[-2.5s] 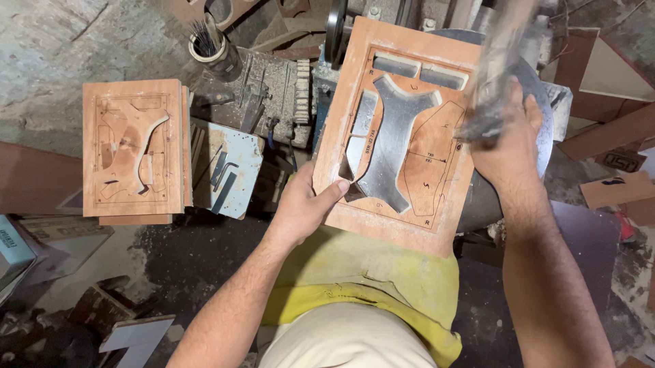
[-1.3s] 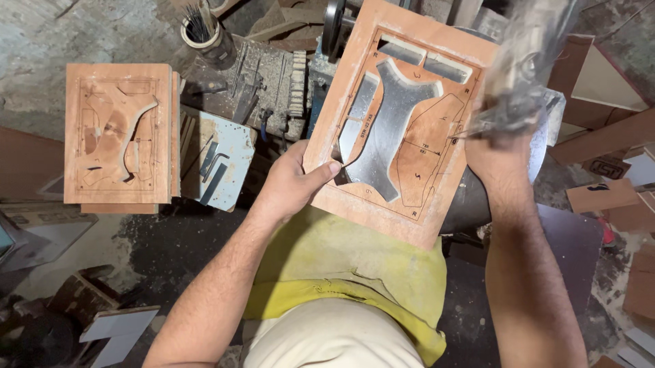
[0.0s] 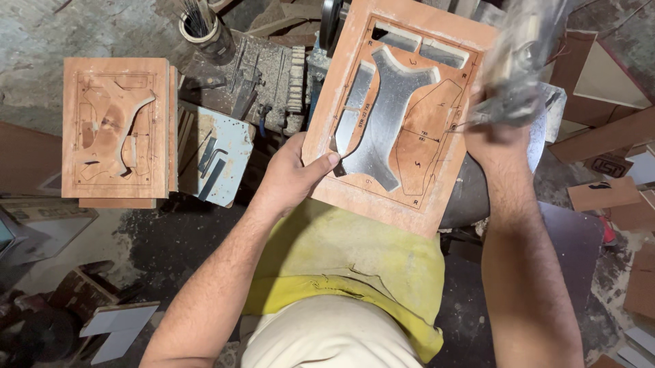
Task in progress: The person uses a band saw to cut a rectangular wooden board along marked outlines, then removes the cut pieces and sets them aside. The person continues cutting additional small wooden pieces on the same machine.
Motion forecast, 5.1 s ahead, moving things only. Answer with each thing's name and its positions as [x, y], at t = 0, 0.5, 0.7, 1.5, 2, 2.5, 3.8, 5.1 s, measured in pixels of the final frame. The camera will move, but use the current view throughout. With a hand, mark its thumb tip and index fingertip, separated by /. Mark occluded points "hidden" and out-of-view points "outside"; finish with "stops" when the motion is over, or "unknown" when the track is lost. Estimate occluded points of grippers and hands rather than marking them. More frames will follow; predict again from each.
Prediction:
left hand: [335, 157]/[328, 143] [338, 163]/[330, 144] [340, 164]/[334, 149] [341, 166]/[329, 152] [342, 172]/[332, 158] [339, 148]/[328, 131] [345, 159]/[331, 141] [348, 160]/[336, 147]
right hand: [465, 107]/[496, 74] [541, 77]/[501, 66] [518, 84]/[510, 85] [461, 124]/[480, 95] [459, 124]/[461, 96] [465, 124]/[491, 90] [469, 118]/[470, 103] [462, 108]/[477, 55]

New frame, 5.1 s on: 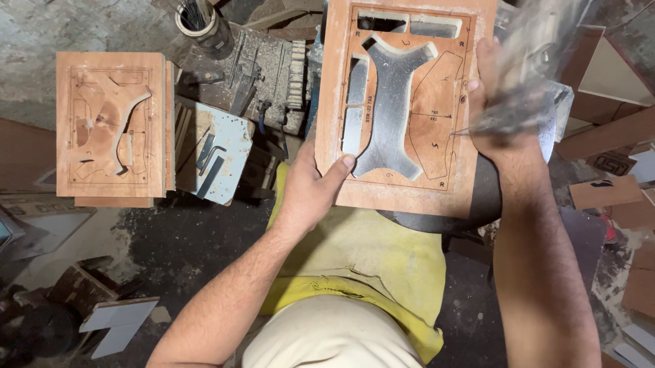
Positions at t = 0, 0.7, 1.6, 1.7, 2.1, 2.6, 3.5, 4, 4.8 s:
rectangular wooden board with marked outlines and cutouts: [404, 100] [406, 94] [414, 84] [416, 82] [421, 77] [432, 71] [439, 68] [429, 69] [409, 67]
left hand: [349, 160]/[337, 146] [349, 152]/[334, 138] [353, 131]/[339, 119] [353, 129]/[337, 117] [357, 120]/[338, 102] [361, 104]/[341, 88] [368, 89]/[350, 59] [361, 96]/[342, 79] [335, 101]/[327, 108]
right hand: [465, 106]/[483, 52] [491, 70]/[516, 37] [534, 61]/[523, 73] [536, 59]/[526, 70] [545, 43]/[540, 53] [565, 54]/[539, 26] [503, 89]/[530, 48] [450, 175]/[463, 152] [455, 165]/[463, 137]

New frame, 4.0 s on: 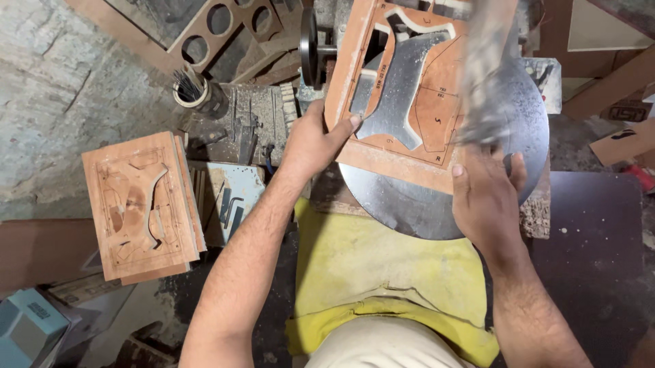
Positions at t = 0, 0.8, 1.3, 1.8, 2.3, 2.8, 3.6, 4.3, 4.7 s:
rectangular wooden board with marked outlines and cutouts: [411, 80] [392, 83] [367, 107] [359, 128] [354, 151] [362, 169] [353, 164] [356, 160] [357, 166]
left hand: [355, 121]/[333, 109] [332, 132]/[326, 138] [341, 182]/[337, 181] [392, 166]/[391, 130] [411, 181]/[435, 119] [418, 178]/[429, 126] [418, 172]/[428, 120] [422, 161]/[426, 111] [422, 171]/[425, 114]
right hand: [460, 172]/[467, 147] [462, 161]/[462, 133] [469, 157]/[458, 126] [463, 143]/[445, 125] [469, 148]/[452, 134] [462, 134]/[450, 101] [461, 159]/[463, 134] [464, 148]/[467, 119] [460, 147]/[459, 126]

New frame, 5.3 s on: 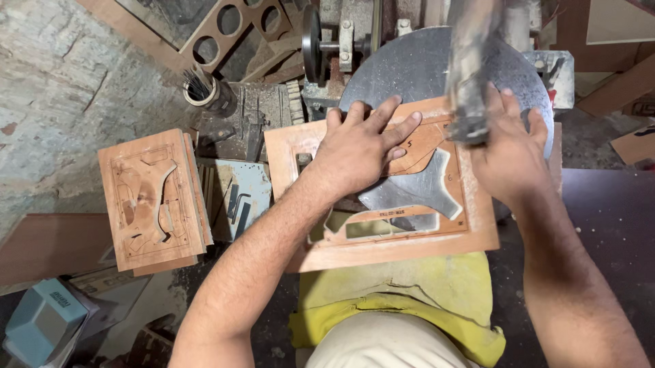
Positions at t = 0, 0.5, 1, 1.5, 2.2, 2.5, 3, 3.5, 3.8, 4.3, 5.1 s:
rectangular wooden board with marked outlines and cutouts: [378, 184] [404, 202] [426, 209] [433, 208] [438, 206] [439, 203] [442, 198] [447, 194] [446, 190] [444, 186] [446, 179]
left hand: [402, 155]/[416, 119] [400, 168]/[411, 129] [412, 171]/[413, 131] [417, 150]/[431, 117] [418, 145]/[432, 113] [421, 142]/[435, 109] [424, 137]/[439, 104] [427, 131]/[442, 98] [426, 128]/[442, 94] [427, 122]/[442, 89] [427, 113]/[443, 82]
right hand: [477, 140]/[468, 112] [462, 127]/[486, 77] [463, 113]/[469, 82] [466, 129]/[463, 103] [460, 133]/[475, 67] [470, 127]/[470, 104] [475, 95]/[478, 69] [471, 109]/[479, 74] [470, 101]/[480, 62] [471, 75]/[480, 41] [509, 62]/[501, 45]

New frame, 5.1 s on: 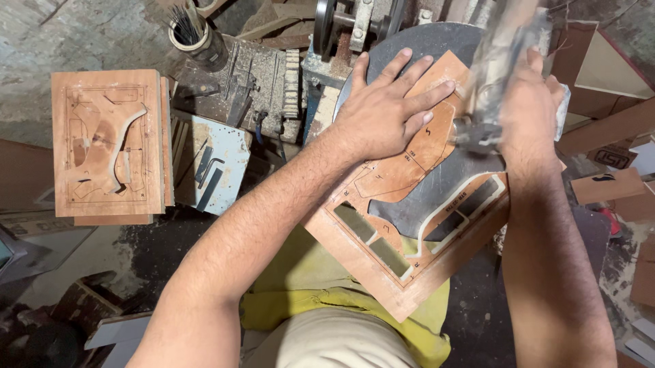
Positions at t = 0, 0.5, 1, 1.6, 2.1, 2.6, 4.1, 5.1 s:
rectangular wooden board with marked outlines and cutouts: [428, 185] [430, 182] [426, 187] [430, 182] [433, 177] [437, 173] [450, 160] [449, 155]
left hand: [427, 115]/[449, 87] [426, 112]/[448, 80] [419, 118]/[442, 87] [416, 114]/[436, 75] [418, 109]/[432, 72] [413, 110]/[424, 72] [413, 103]/[416, 60] [416, 96]/[419, 54]
right hand: [511, 83]/[508, 64] [487, 77]/[500, 47] [497, 163]/[537, 133] [503, 149]/[532, 121] [508, 140]/[533, 109] [508, 130]/[530, 90] [508, 106]/[521, 66] [509, 95]/[528, 59]

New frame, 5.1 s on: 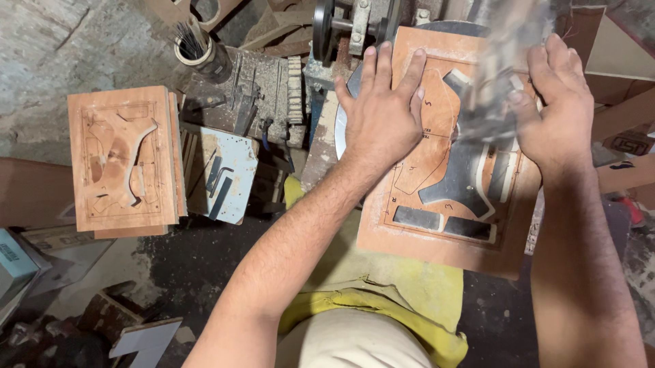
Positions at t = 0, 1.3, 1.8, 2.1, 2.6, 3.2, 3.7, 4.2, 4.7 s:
rectangular wooden board with marked outlines and cutouts: [455, 152] [463, 136] [465, 128] [465, 126] [465, 124] [457, 116] stops
left hand: [418, 95]/[419, 53] [415, 87]/[410, 45] [406, 93]/[409, 42] [399, 100]/[409, 45] [401, 100]/[404, 45] [398, 99]/[401, 47] [394, 109]/[396, 50] [397, 110]/[396, 55] [395, 111]/[394, 57]
right hand: [513, 88]/[531, 51] [519, 66]/[523, 32] [524, 42]/[522, 32] [525, 78]/[540, 34] [519, 181]/[539, 163] [533, 167]/[548, 142] [534, 154]/[546, 126] [538, 159]/[551, 127] [539, 159]/[550, 127]

